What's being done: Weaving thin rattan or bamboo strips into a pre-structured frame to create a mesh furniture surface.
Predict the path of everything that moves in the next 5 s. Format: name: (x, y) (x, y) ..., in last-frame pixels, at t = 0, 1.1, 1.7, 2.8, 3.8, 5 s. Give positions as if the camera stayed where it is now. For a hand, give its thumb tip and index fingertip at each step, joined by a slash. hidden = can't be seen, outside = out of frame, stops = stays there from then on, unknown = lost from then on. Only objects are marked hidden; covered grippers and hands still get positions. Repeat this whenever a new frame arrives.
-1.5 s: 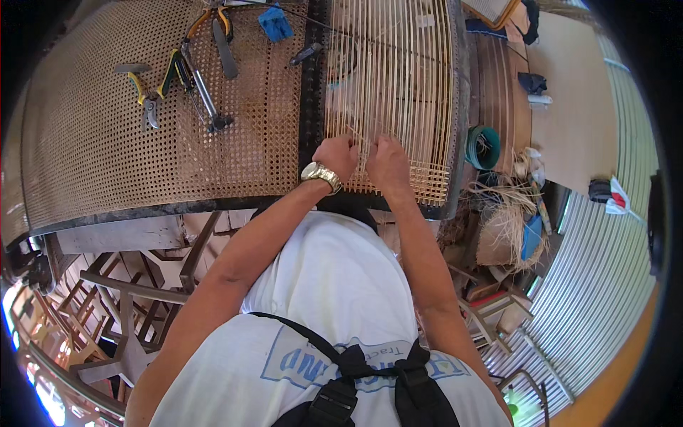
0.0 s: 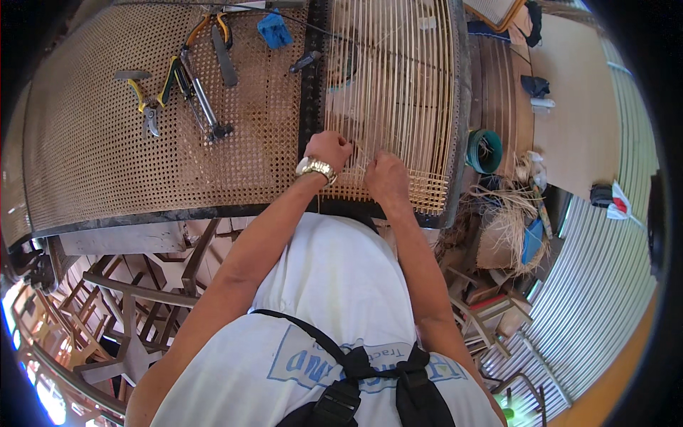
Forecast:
thin rattan strip: (361, 152) (358, 152) (358, 149) (348, 147) (344, 146) (337, 144)
left hand: (349, 146)/(344, 147) (353, 152)/(342, 148) (347, 147)/(342, 153) (336, 148)/(329, 146) (323, 151)/(324, 153) (321, 142)/(316, 133)
right hand: (374, 161)/(378, 163) (369, 152)/(374, 152) (369, 154)/(373, 155) (365, 150)/(368, 150) (358, 149)/(365, 151) (353, 151)/(356, 147)

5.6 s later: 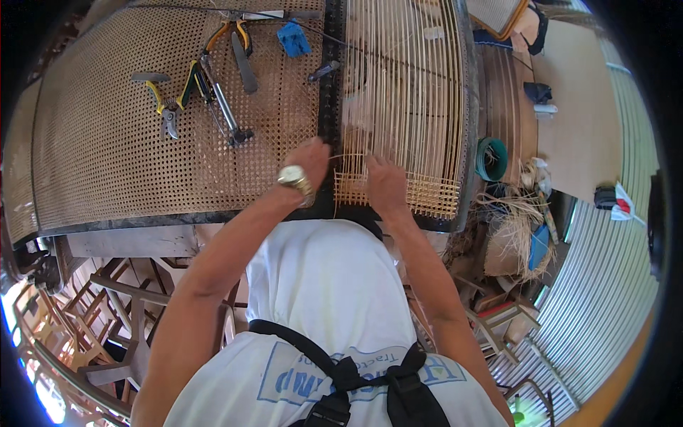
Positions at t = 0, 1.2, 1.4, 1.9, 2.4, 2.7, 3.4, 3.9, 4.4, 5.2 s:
gray metal knife: (243, 63) (257, 59) (338, 83) (430, 183) (444, 184) (451, 172) (414, 156) (399, 161) (397, 164) (393, 176)
thin rattan strip: (352, 155) (345, 164) (344, 166) (368, 168) (376, 169) (383, 170) (377, 171) (371, 170) (373, 171) (364, 171)
left hand: (318, 159)/(320, 157) (354, 203)/(350, 202) (324, 193)/(312, 187) (306, 173)/(303, 166) (312, 167)/(309, 165) (339, 179)/(335, 175) (329, 166)/(321, 170) (327, 162)/(320, 163) (328, 164)/(321, 164) (328, 155)/(319, 161)
right hand: (370, 172)/(369, 160) (265, 67)/(280, 63) (346, 90)/(352, 89) (430, 204)/(434, 192) (447, 193)/(448, 186) (460, 173)/(460, 168) (423, 160)/(424, 156) (404, 170)/(405, 164) (407, 169)/(407, 165) (414, 165)/(414, 161)

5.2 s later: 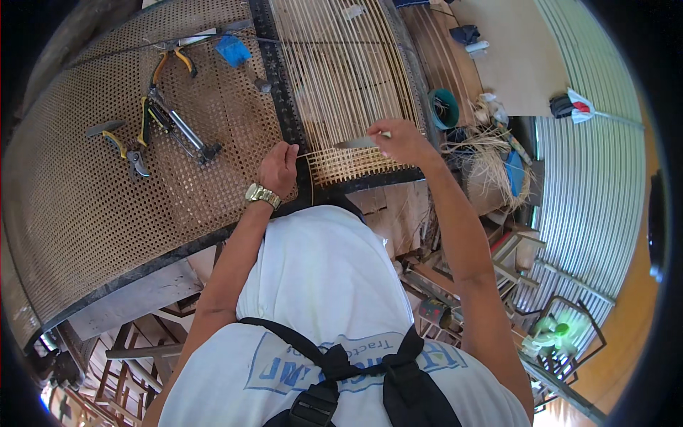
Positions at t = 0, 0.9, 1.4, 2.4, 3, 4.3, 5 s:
gray metal knife: (362, 142) (414, 124) (438, 112) (430, 125) (431, 111) (423, 106) (398, 125)
thin rattan strip: (333, 149) (350, 144) (352, 144) (353, 144) (347, 144) (334, 145) (330, 140)
left hand: (295, 146)/(288, 155) (293, 145)/(285, 157) (292, 143)/(286, 156) (292, 144)/(286, 156) (293, 144)/(287, 157) (288, 161)/(283, 162) (261, 172)/(257, 173)
right hand: (377, 127)/(375, 125) (428, 115)/(428, 113) (446, 114)/(444, 111) (445, 117)/(444, 114) (442, 114)/(441, 112) (450, 120)/(448, 112) (418, 134)/(415, 133)

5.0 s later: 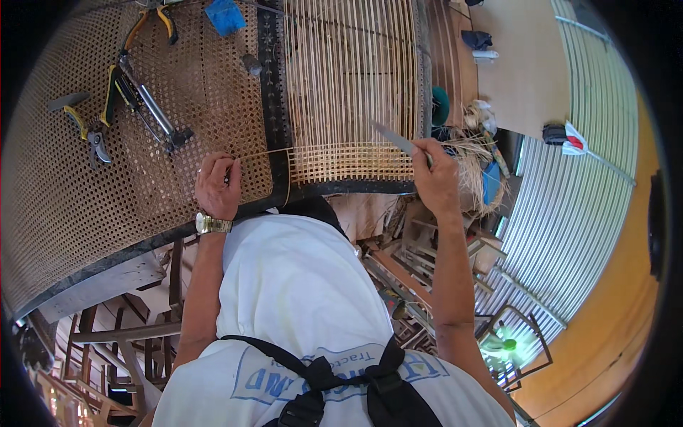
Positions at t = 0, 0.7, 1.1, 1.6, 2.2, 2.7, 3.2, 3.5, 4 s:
gray metal knife: (398, 141) (374, 150) (236, 100) (170, 58) stops
thin rattan strip: (320, 145) (309, 148) (318, 150) (303, 148) (293, 150) (291, 149) (306, 147) stops
long rattan strip: (288, 185) (288, 185) (288, 185) (288, 185) (288, 185) (288, 185) (282, 160) (318, 178) (324, 200)
left hand: (235, 162)/(231, 164) (237, 162)/(232, 166) (245, 171)/(238, 169) (255, 162)/(253, 160) (294, 164)/(281, 144) (273, 152)/(265, 142) (276, 135)/(269, 139) (292, 85)/(289, 71) (299, 146)/(298, 131)
right hand: (415, 153)/(412, 150) (397, 154)/(394, 151) (261, 127)/(258, 117) (309, 140)/(313, 141) (296, 152)/(295, 148) (302, 157)/(301, 152) (310, 161)/(309, 159) (272, 201)/(262, 200) (345, 217)/(305, 218)

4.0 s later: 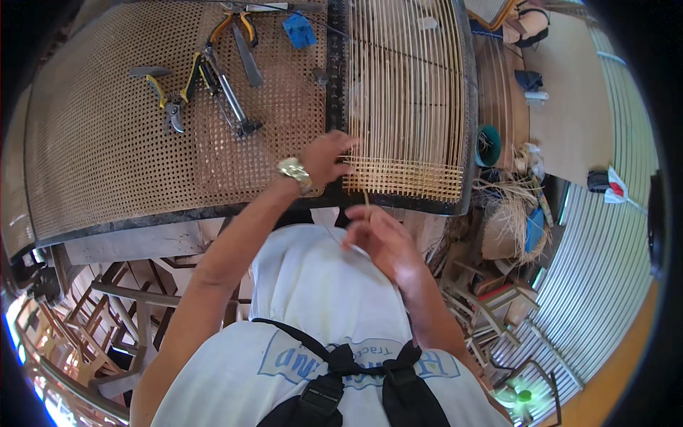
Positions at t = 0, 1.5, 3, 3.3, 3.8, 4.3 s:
long rattan strip: (367, 202) (273, 141) (376, 204) (412, 173) (388, 148) (402, 157)
long thin metal rod: (335, 31) (335, 31) (301, 27) (317, 34) (314, 116) (319, 107)
left hand: (352, 155)/(352, 143) (241, 111)/(241, 92) (306, 31)/(300, 28) (302, 32)/(293, 26) (275, 128)/(267, 134) (248, 126)/(248, 122)
right hand: (383, 214)/(348, 213) (319, 144)/(322, 139) (484, 123)/(479, 121) (478, 98)/(473, 98) (489, 135)/(488, 136) (551, 207)/(547, 205)

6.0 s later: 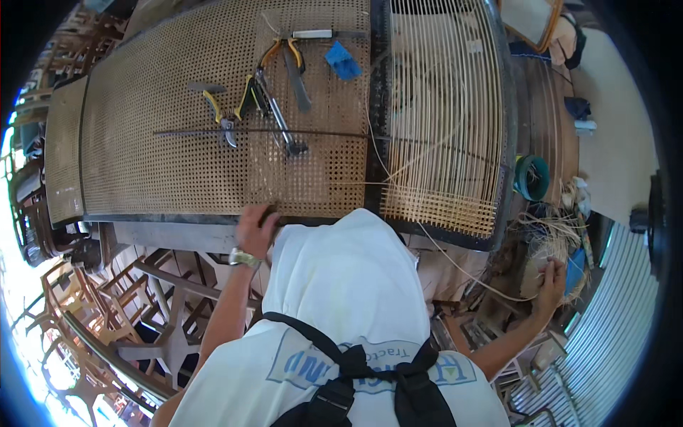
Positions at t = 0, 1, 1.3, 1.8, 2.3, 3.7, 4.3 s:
long rattan strip: (400, 187) (368, 233) (343, 251) (339, 253) (341, 251) stops
long thin metal rod: (326, 133) (326, 133) (326, 133) (358, 142) (339, 145) (333, 156) (331, 151)
small dark hand tool: (268, 213) (299, 59) stops
left hand: (274, 215)/(267, 204) (307, 61)/(295, 45) (357, 90)/(343, 68) (376, 145)/(365, 138) (335, 150)/(324, 150) (381, 156)/(376, 153) (380, 155)/(380, 151)
right hand: (552, 262)/(548, 258) (549, 339)/(545, 337) (516, 260)/(514, 256) (422, 171)/(421, 173) (405, 164)/(404, 167) (395, 156)/(395, 157) (399, 162)/(400, 163)

